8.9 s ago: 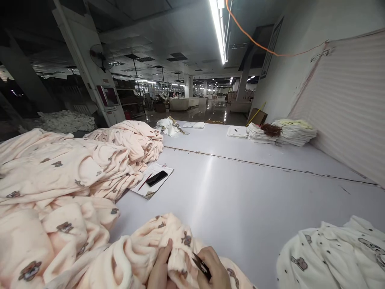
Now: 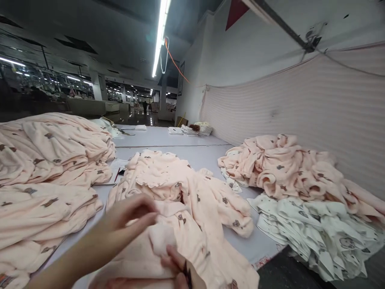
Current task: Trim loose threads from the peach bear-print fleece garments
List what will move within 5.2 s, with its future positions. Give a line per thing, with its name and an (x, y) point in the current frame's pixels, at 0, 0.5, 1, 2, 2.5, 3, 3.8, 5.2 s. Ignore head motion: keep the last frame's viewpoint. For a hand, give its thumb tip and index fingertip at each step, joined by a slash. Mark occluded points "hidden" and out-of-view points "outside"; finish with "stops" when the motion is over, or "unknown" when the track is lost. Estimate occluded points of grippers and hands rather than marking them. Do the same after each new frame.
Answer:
black thread snips: hidden (220, 238) (211, 236) (205, 233) (200, 228) (222, 235) (217, 263) (221, 257)
peach bear-print fleece garment: hidden (165, 231) (168, 228) (168, 230) (169, 232) (174, 242) (175, 242) (177, 254)
left hand: (146, 243)/(148, 236) (194, 241)/(193, 243) (184, 234)/(186, 234) (187, 218)/(186, 227) (190, 224)/(190, 231) (194, 235)/(196, 239) (193, 257)/(199, 256) (187, 220)/(195, 226)

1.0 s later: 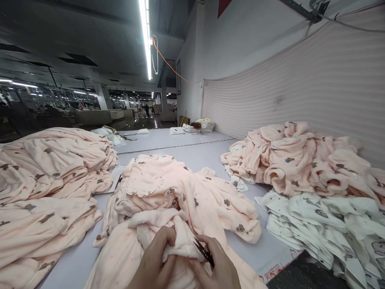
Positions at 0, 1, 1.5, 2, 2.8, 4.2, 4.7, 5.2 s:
black thread snips: (204, 251) (198, 247) (190, 243) (217, 249) (209, 287) (213, 281) (225, 275) (210, 287)
peach bear-print fleece garment: (153, 245) (153, 247) (153, 251) (159, 261) (159, 263) (157, 281) (156, 272) (147, 273)
left hand: (172, 251)/(173, 252) (174, 233)/(174, 242) (176, 241)/(175, 250) (182, 253)/(185, 257) (180, 280)/(188, 279) (169, 238)/(180, 244) outside outside/(189, 279)
right hand: (194, 260)/(197, 239) (191, 246)/(191, 245) (191, 246)/(186, 240) (216, 256)/(212, 257) outside/(202, 274) (211, 282)/(206, 269) (223, 281)/(220, 287) (204, 281)/(199, 280)

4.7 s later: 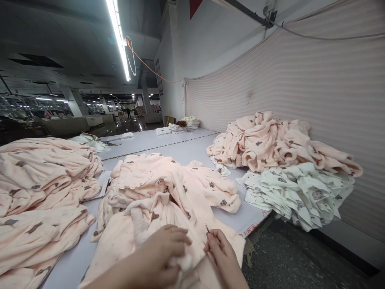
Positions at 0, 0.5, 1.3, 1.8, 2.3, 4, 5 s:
black thread snips: (209, 232) (196, 239) (183, 241) (183, 252) (188, 248) (212, 233) hidden
peach bear-print fleece garment: (153, 239) (145, 240) (145, 237) (144, 241) (144, 238) (153, 249) (123, 248)
left hand: (174, 273)/(184, 270) (172, 258)/(180, 239) (166, 229)/(164, 229) (165, 230)/(164, 229) (162, 227)/(166, 229) (163, 238)/(175, 237) (155, 249)/(156, 247)
right hand: (207, 235)/(206, 242) (192, 237)/(188, 237) (178, 244)/(173, 240) (177, 250)/(175, 239) (178, 242)/(177, 251) (209, 234)/(205, 241) unknown

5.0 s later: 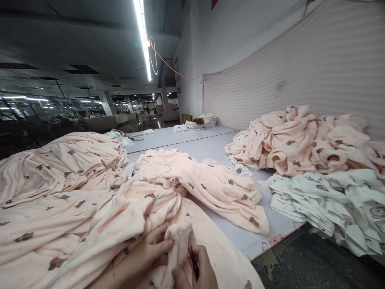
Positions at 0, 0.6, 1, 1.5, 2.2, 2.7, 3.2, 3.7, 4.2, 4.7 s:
black thread snips: hidden (190, 258) (193, 249) (196, 250) (197, 253) (204, 239) (190, 207) (194, 206) (198, 247) (187, 242)
peach bear-print fleece garment: (147, 234) (142, 232) (140, 230) (140, 232) (140, 233) (143, 233) (148, 231) (137, 225) (140, 223) (140, 222)
left hand: (177, 241)/(176, 239) (167, 249)/(159, 253) (166, 227)/(167, 231) (166, 231)/(173, 225) (165, 229)/(173, 220) (173, 271)/(177, 271) (140, 174)/(132, 177) (182, 255)/(178, 248) (171, 240)/(177, 229) (170, 232)/(169, 237)

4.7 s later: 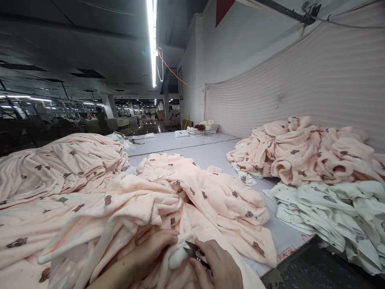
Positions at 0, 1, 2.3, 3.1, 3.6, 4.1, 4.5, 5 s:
black thread snips: (197, 253) (178, 269) (220, 232) (254, 248) (254, 266) (251, 270) (249, 254) (255, 240)
peach bear-print fleece garment: (147, 229) (147, 234) (153, 236) (177, 206) (182, 209) (185, 211) stops
left hand: (179, 241)/(178, 247) (178, 228)/(183, 226) (153, 216)/(164, 210) (183, 181)/(184, 177) outside/(221, 278) (219, 270)/(222, 258) (222, 242)/(223, 251) (224, 239)/(231, 235)
right hand: (195, 258)/(193, 243) (176, 276)/(177, 258) (213, 226)/(208, 224) (242, 245)/(234, 240) (247, 261)/(242, 259) (256, 277)/(242, 260) (241, 254)/(234, 240) (249, 239)/(245, 236)

